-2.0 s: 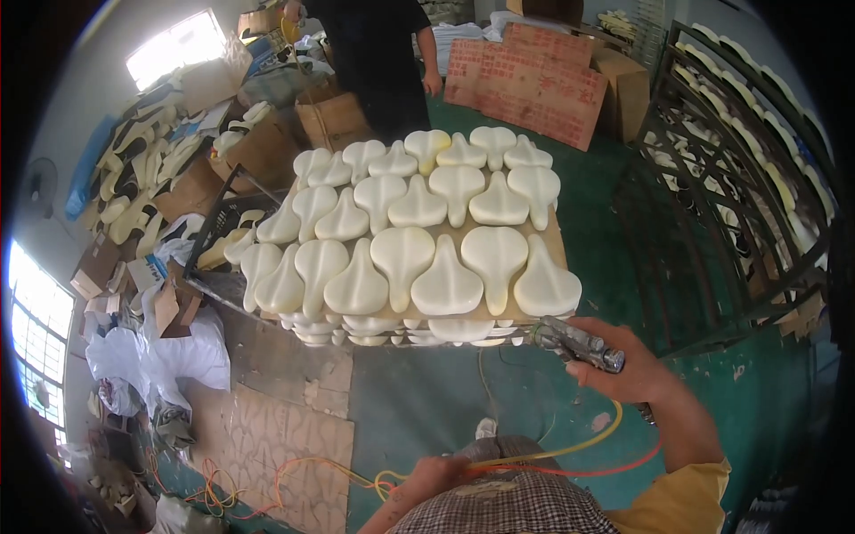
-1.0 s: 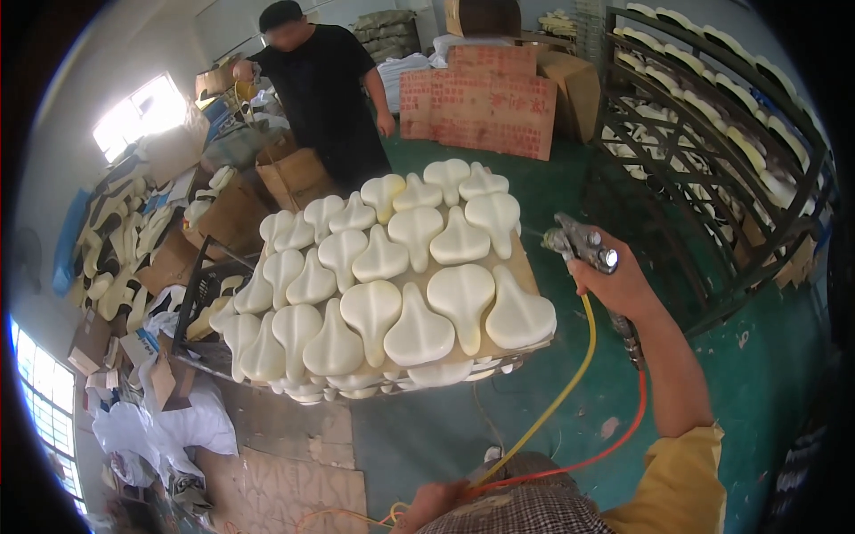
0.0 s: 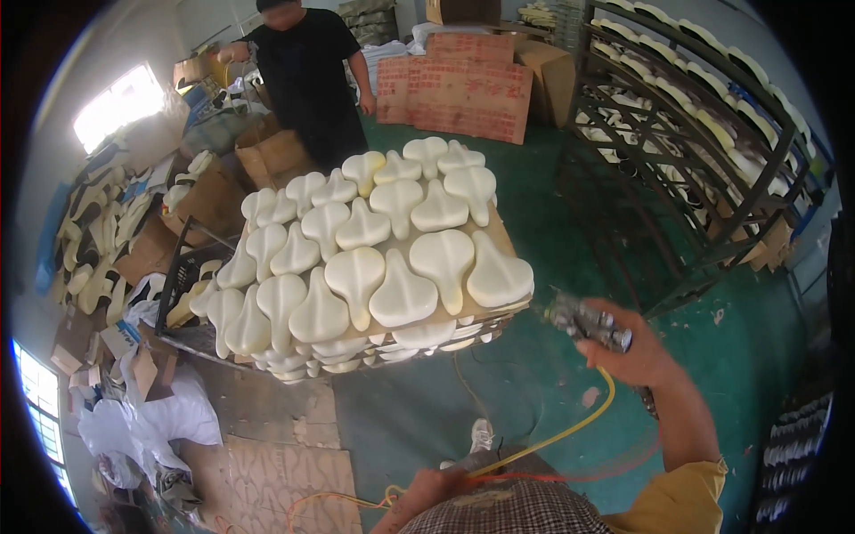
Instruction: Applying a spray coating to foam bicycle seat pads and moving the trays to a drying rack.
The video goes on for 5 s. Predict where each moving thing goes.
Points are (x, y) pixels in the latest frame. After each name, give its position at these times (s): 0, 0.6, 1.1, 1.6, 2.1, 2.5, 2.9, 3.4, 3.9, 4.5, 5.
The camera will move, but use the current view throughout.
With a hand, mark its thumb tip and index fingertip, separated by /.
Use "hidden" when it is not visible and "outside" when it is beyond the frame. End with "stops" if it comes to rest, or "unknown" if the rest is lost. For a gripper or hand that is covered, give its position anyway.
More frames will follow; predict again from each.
metal spray gun: (588, 322) (613, 219) (606, 184) (611, 199) (630, 279) (637, 331) (639, 342) (648, 326) (635, 319) (625, 323) (620, 327)
yellow and orange hoses: (481, 474) (507, 442) (515, 426) (510, 435) (516, 449) (509, 464) (510, 464) (518, 444) (523, 416) (528, 395) (529, 395)
left hand: (469, 488)/(465, 477) (496, 454)/(489, 450) (506, 438)/(496, 436) (506, 445)/(496, 441) (506, 462)/(498, 456) (498, 475)/(489, 469) (500, 475)/(491, 468) (508, 454)/(496, 449) (520, 429)/(507, 428) (526, 404)/(508, 407) (526, 404)/(507, 410)
right hand: (585, 347)/(580, 310) (605, 239)/(600, 211) (601, 200)/(595, 179) (605, 216)/(599, 192) (625, 299)/(618, 269) (631, 348)/(627, 317) (634, 357)/(632, 326) (640, 346)/(639, 314) (626, 334)/(626, 311) (619, 335)/(619, 313) (614, 339)/(613, 317)

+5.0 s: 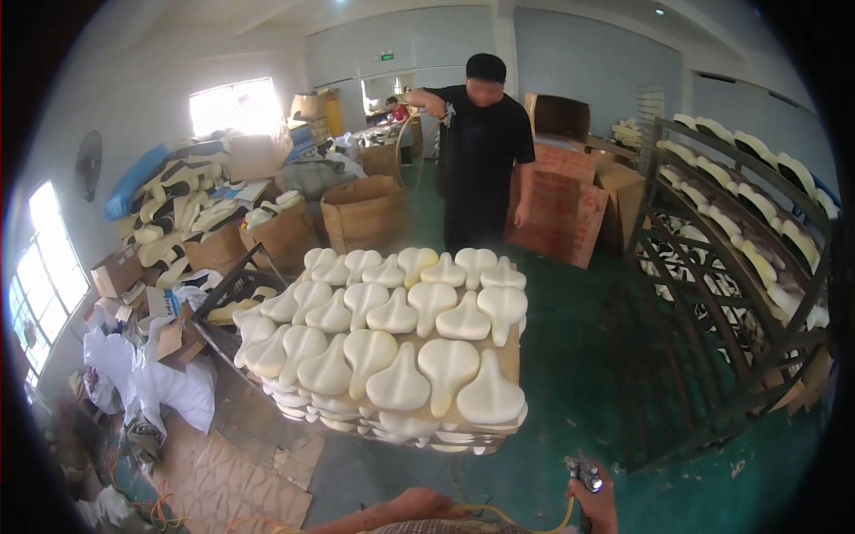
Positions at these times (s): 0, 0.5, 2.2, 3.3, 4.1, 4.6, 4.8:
metal spray gun: (584, 473) (573, 473) (458, 450) (533, 456) (622, 431) (463, 457) (456, 446)
yellow and orange hoses: (465, 507) (462, 507) outside (441, 513) (380, 471) (416, 450) (423, 443)
left hand: (456, 513)/(439, 513) (453, 514)/(435, 512) (435, 529)/(429, 528) (441, 515)/(435, 516) (387, 445)/(387, 449) (335, 414)/(342, 414) (336, 416)/(342, 418)
right hand: (572, 483)/(581, 462) (563, 482)/(568, 469) (461, 471)/(452, 440) (528, 468)/(537, 442) (639, 436)/(619, 431) (462, 442)/(458, 447) (450, 433)/(448, 439)

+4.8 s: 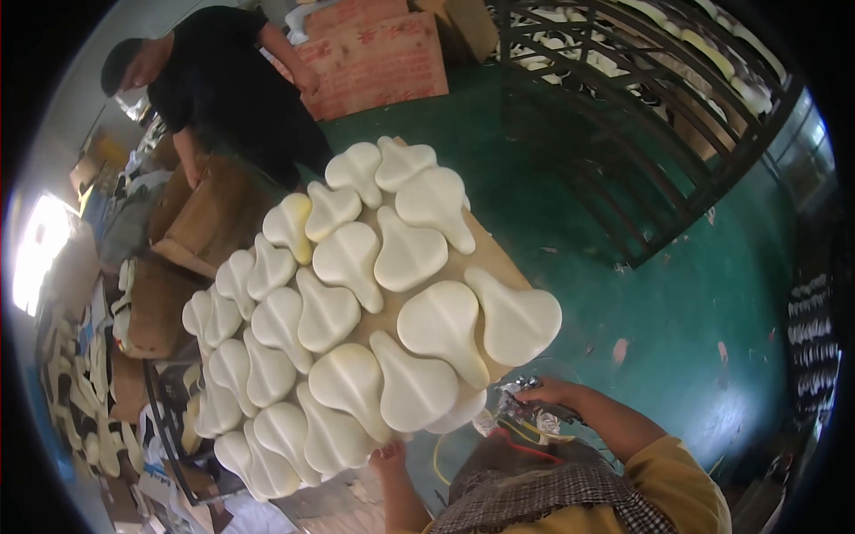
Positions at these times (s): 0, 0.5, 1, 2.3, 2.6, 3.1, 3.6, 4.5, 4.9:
metal spray gun: (528, 403) (570, 390) (600, 393) (708, 386) (704, 393) (719, 372) (735, 288) outside (244, 489)
yellow and orange hoses: (497, 427) (515, 420) (533, 437) (669, 419) (686, 415) (692, 390) (617, 388) outside outside
wooden tray of foam seat pads: (339, 316) (337, 315) (336, 313) (558, 112) (602, 112) (262, 456) stops
left hand: (373, 447)/(379, 442) (356, 443)/(364, 431) (339, 438)/(344, 415) (588, 218)/(586, 206) (619, 191)/(619, 184) (697, 217)/(697, 221) (626, 360)/(630, 372) outside outside
right hand: (514, 398)/(511, 400) (563, 393)/(563, 387) (596, 395)/(602, 381) (712, 387)/(707, 380) (707, 391)/(701, 388) (723, 373)/(712, 368) (752, 299)/(721, 289) outside (252, 504)/(242, 484)

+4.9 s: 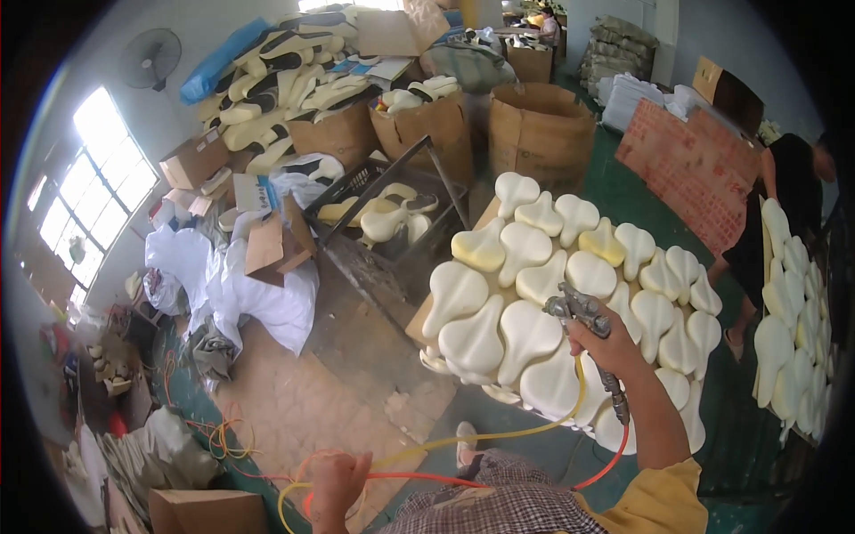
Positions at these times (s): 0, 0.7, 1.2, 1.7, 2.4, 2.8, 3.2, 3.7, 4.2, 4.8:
metal spray gun: (581, 311) (535, 249) (520, 280) (473, 367) (613, 282) (623, 265) (635, 275) (593, 396) (588, 438) (673, 352)
yellow and orange hoses: (371, 471) (357, 410) (346, 426) (344, 449) (416, 454) (466, 458) (460, 474) (443, 517) (463, 519) (505, 504)
left hand: (365, 458)/(353, 472) (357, 395)/(345, 413) (343, 413)/(334, 428) (340, 436)/(328, 446) (407, 453)/(394, 453) (454, 465)/(442, 464) (455, 485)/(443, 477) (436, 524)/(425, 519) (454, 526)/(441, 521) (500, 512)/(485, 510)
right hand: (570, 326)/(569, 306) (523, 264)/(527, 249) (505, 294)/(514, 277) (457, 389)/(472, 354) (595, 299)/(603, 274) (609, 288)/(613, 264) (619, 293)/(622, 278) (577, 416)/(584, 386) (573, 461)/(579, 425) (662, 368)/(665, 340)

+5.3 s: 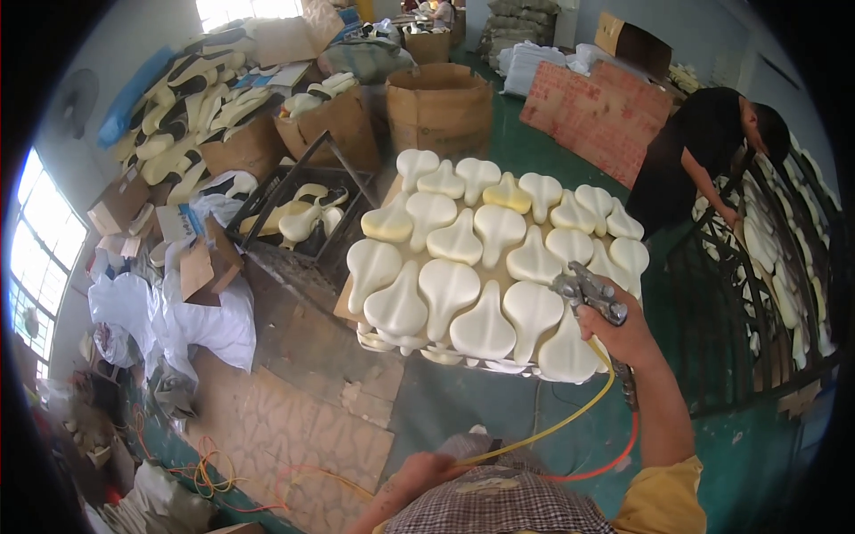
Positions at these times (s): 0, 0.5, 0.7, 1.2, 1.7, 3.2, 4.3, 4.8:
metal spray gun: (590, 294) (567, 398) (581, 379) (644, 317) (645, 308) (696, 363) (672, 417) (684, 401)
yellow and orange hoses: (468, 462) (454, 490) (454, 495) (468, 487) (517, 463) (521, 489) (547, 489) (551, 487)
left hand: (468, 469)/(449, 473) (447, 499)/(436, 498) (452, 503)/(439, 500) (469, 493)/(449, 494) (519, 471)/(499, 472) (515, 496)/(497, 493) (547, 495)/(528, 495) (552, 492)/(531, 494)
right hand: (580, 314)/(579, 284) (557, 418)/(557, 383) (566, 402)/(569, 366) (629, 334)/(634, 307) (638, 325)/(636, 298) (685, 376)/(691, 348) (669, 429)/(668, 400) (674, 422)/(675, 391)

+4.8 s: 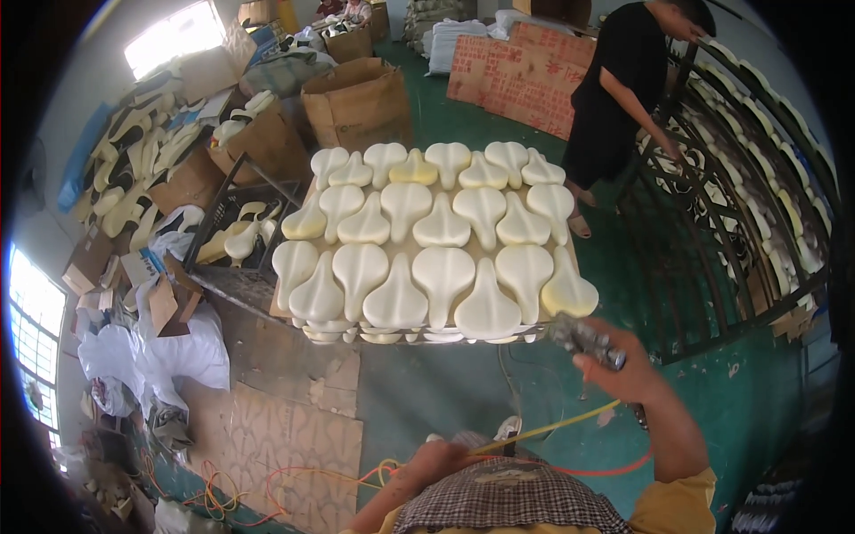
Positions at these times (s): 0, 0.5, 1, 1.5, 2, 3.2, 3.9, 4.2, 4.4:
metal spray gun: (588, 342) (620, 236) (625, 263) (610, 373) (649, 369) (646, 357) (686, 271) (680, 275) (691, 263)
yellow and orange hoses: (478, 453) (486, 447) (490, 448) (483, 458) (453, 391) (514, 398) (515, 442) (525, 434) (548, 429)
left hand: (477, 458)/(459, 462) (483, 452)/(467, 456) (483, 455)/(471, 454) (480, 465)/(464, 466) (444, 380)/(450, 375) (541, 394)/(545, 383) (511, 439)/(504, 447) (527, 417)/(516, 436) (555, 413)/(541, 428)
right hand: (577, 368)/(575, 331) (611, 258)/(608, 233) (615, 279)/(613, 252) (606, 390)/(605, 357) (638, 384)/(637, 356) (633, 375)/(632, 346) (682, 280)/(678, 285) (676, 283)/(669, 274) (687, 278)/(680, 257)

